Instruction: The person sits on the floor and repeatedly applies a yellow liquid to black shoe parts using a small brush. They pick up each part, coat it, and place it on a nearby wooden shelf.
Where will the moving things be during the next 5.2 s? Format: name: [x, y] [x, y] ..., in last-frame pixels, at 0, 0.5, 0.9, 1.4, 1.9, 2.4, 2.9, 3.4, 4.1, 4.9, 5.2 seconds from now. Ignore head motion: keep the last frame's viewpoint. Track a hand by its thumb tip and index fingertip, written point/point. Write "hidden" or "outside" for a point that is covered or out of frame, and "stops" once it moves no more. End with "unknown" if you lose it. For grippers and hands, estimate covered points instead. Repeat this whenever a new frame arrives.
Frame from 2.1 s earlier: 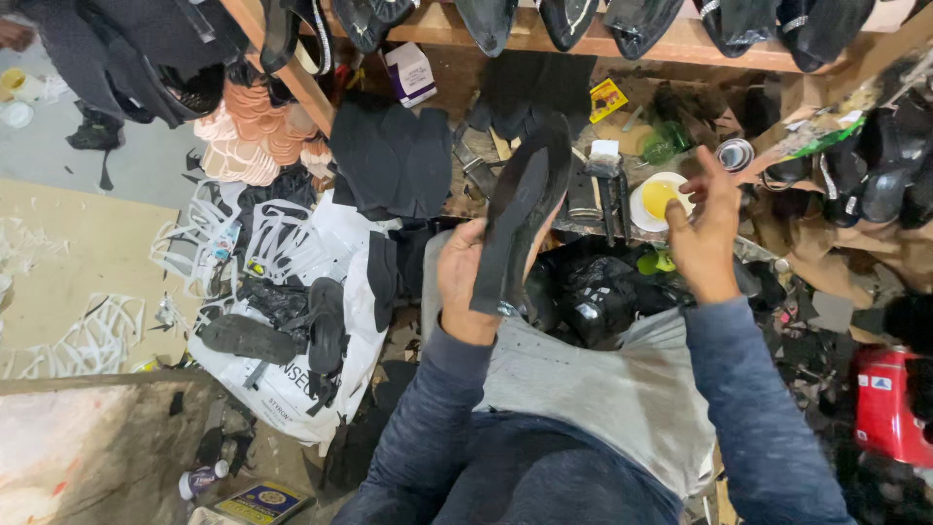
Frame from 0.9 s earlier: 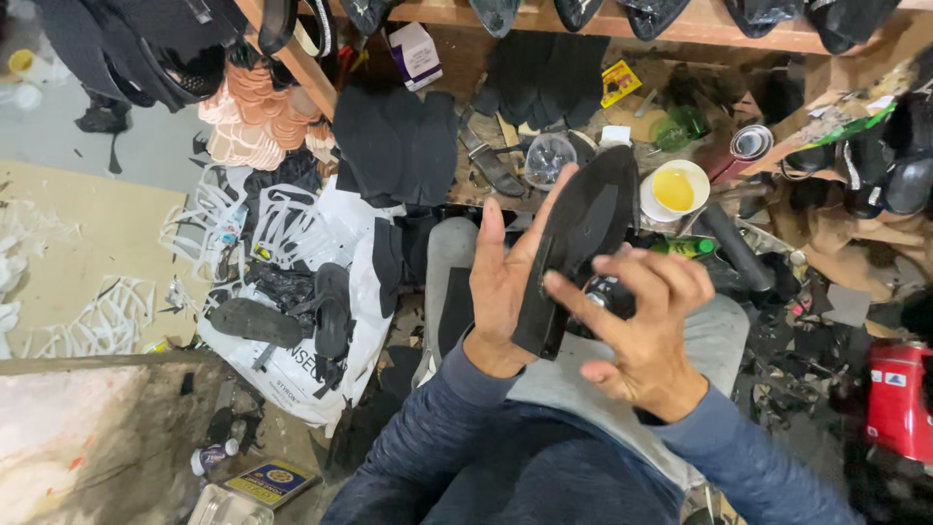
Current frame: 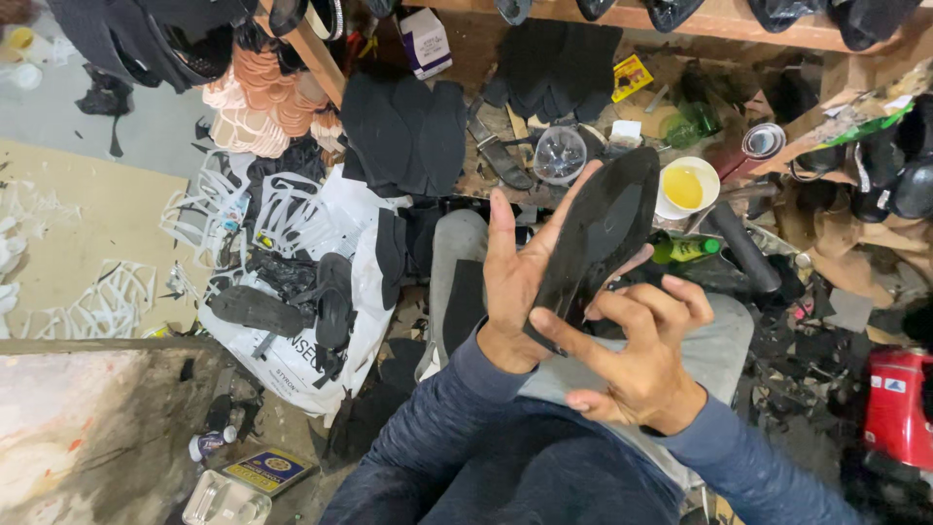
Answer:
black pointed shoe sole: [595, 245] [573, 238] [568, 241] [567, 255] [555, 262] [514, 263] [386, 161] outside outside outside outside
left hand: [485, 204]/[596, 176] [480, 198]/[569, 168] [481, 202]/[569, 176] [477, 208]/[581, 178] [461, 219]/[566, 196] [421, 231]/[518, 233] [314, 149]/[370, 118] outside outside outside outside
right hand: [566, 396]/[548, 312] [587, 368]/[560, 302] [607, 353]/[549, 290] [606, 285]/[583, 235] [609, 263]/[591, 219] [555, 295]/[536, 242] [657, 271]/[636, 234] [677, 277]/[675, 254] [659, 272]/[660, 247] [638, 275]/[641, 246] [638, 279]/[643, 249]

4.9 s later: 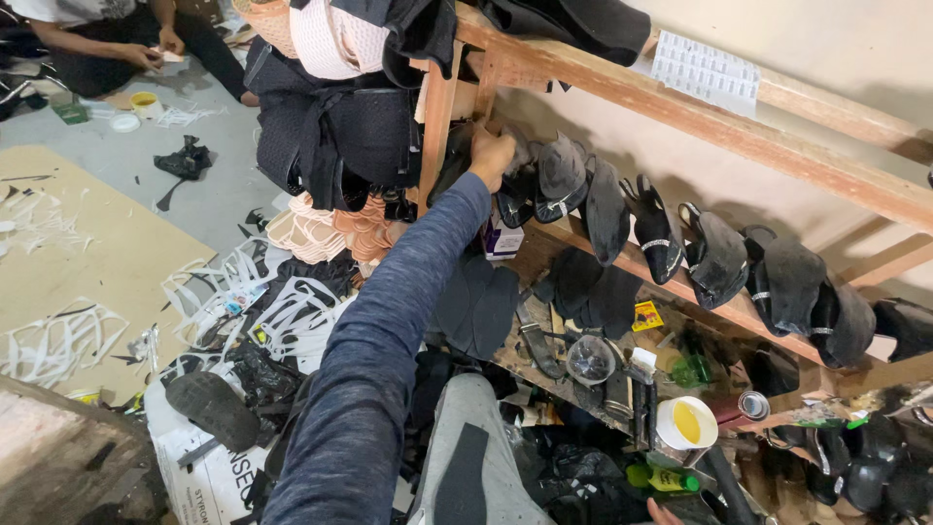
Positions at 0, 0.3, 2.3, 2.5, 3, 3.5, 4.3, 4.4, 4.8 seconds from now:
black pointed shoe sole: [462, 481] [462, 481] [462, 481] [462, 481] [469, 496] [573, 438] [677, 476] [682, 485] [683, 489]
left hand: [509, 128]/[488, 102] [514, 136]/[498, 121] [800, 257]/[820, 238] [597, 375]/[609, 349] [466, 489]/[456, 462] [537, 420]/[568, 403] [657, 441]/[679, 410] [663, 444]/[684, 414] [666, 450]/[689, 424]
right hand: [644, 494]/[648, 465] [642, 498]/[648, 468] outside outside [703, 478]/[741, 450] [662, 418]/[691, 421] outside/[707, 467] outside/[703, 457] outside/[684, 461]

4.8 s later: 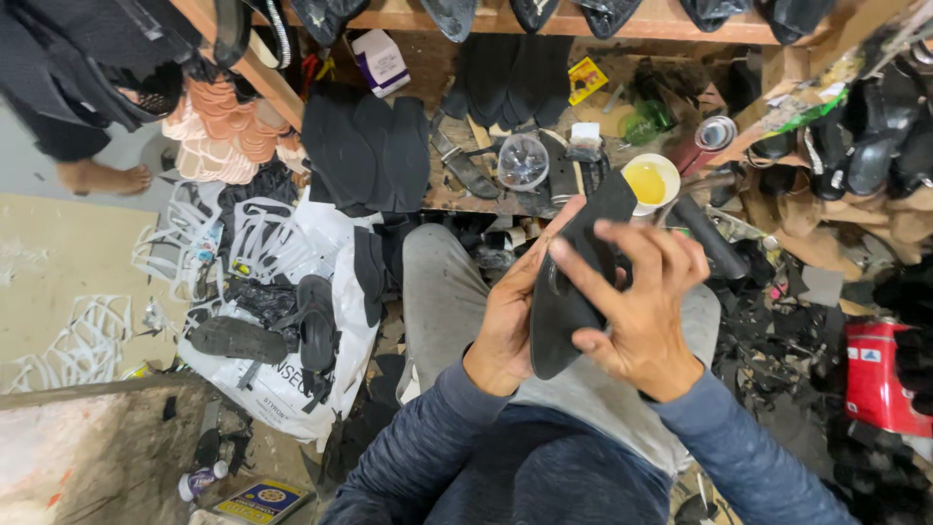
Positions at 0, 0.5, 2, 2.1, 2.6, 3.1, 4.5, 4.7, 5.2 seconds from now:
black pointed shoe sole: [573, 277] [571, 282] [547, 252] [549, 254] [505, 247] [456, 294] [549, 326] [539, 324] [540, 310]
left hand: [543, 244]/[577, 202] [552, 249]/[586, 208] [524, 225]/[544, 182] [533, 229]/[546, 178] [452, 217]/[523, 199] [425, 261]/[477, 223] [490, 292]/[563, 240] [470, 274]/[562, 235] [454, 257]/[561, 224]
right hand: [572, 340]/[560, 250] [564, 358]/[550, 271] [579, 429]/[552, 345] [560, 400]/[545, 317] [663, 207]/[686, 168] [628, 192]/[651, 195] [569, 339]/[561, 250] [561, 354]/[550, 267] [542, 384]/[530, 295]

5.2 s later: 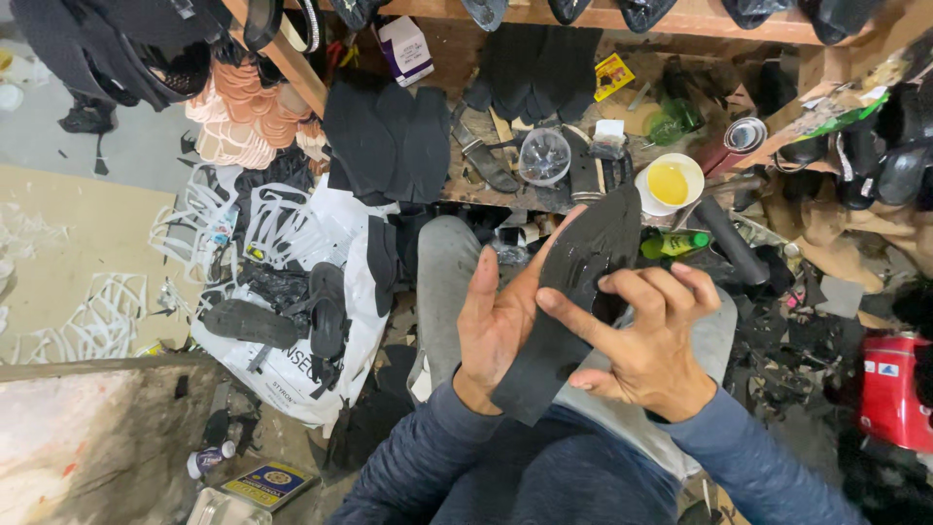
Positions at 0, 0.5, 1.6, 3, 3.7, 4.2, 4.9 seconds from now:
black pointed shoe sole: [569, 303] [560, 297] [574, 254] [567, 250] [554, 253] [558, 257] [553, 238]
left hand: [483, 247]/[590, 218] [460, 234]/[574, 206] [493, 217]/[570, 177] [467, 217]/[569, 177] [473, 220]/[543, 186] [512, 254]/[546, 210] [511, 246]/[540, 195]
right hand: [564, 379]/[553, 290] [582, 332]/[573, 254] [622, 343]/[576, 278] [564, 424]/[539, 326] [580, 374]/[535, 304] [617, 297]/[603, 243] [611, 332]/[574, 298]

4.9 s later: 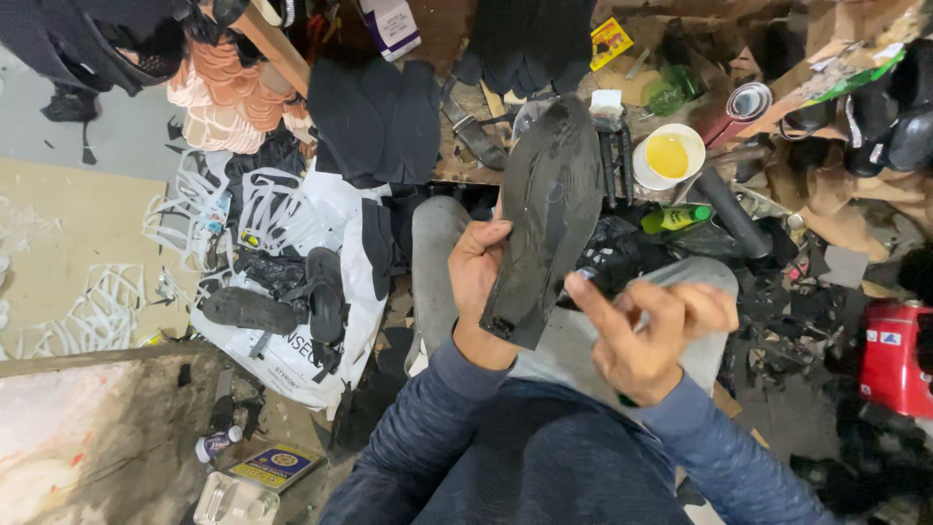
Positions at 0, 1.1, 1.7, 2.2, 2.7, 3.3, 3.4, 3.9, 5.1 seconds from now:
black pointed shoe sole: [544, 219] [532, 227] [527, 256] [414, 249] outside outside outside outside outside
left hand: [501, 228]/[529, 173] [493, 236]/[523, 173] [485, 254]/[514, 196] [375, 239]/[401, 197] [155, 1]/outside outside outside [271, 74]/[277, 56] [418, 140]/[395, 121]
right hand: [606, 313]/[566, 280] [596, 274]/[529, 255] [594, 242]/[531, 222] [687, 252]/[687, 206] [680, 275]/[685, 238] [677, 291]/[687, 257] [672, 282]/[681, 248] [680, 280]/[687, 244] [670, 353]/[680, 318]

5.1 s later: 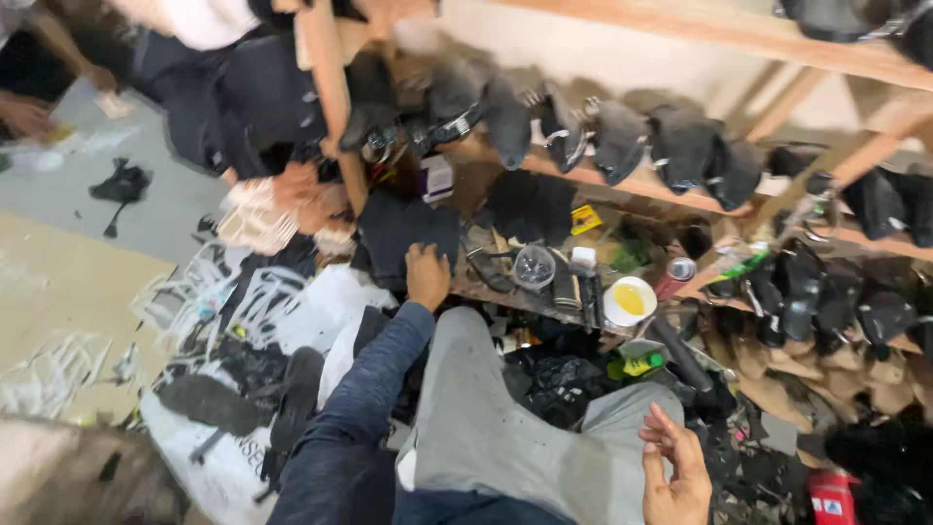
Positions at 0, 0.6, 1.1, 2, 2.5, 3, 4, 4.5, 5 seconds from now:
black pointed shoe sole: [432, 241] [434, 237] [552, 362] [599, 326] [609, 326] [624, 334] [603, 317] [595, 330] [529, 321]
left hand: [448, 254]/[433, 238] [450, 243]/[432, 220] [526, 323]/[568, 306] [588, 295]/[609, 271] [602, 294]/[627, 267] [615, 303]/[645, 280] [589, 287]/[619, 263] [592, 318]/[621, 316] [508, 299]/[542, 280]
right hand: [649, 443]/[655, 409] [676, 443]/[691, 408] [631, 324]/[650, 292] [672, 337]/[634, 307] [615, 398]/[599, 332] [614, 421]/[593, 352] [628, 411]/[594, 364] [636, 374]/[678, 279] [628, 310]/[646, 288]

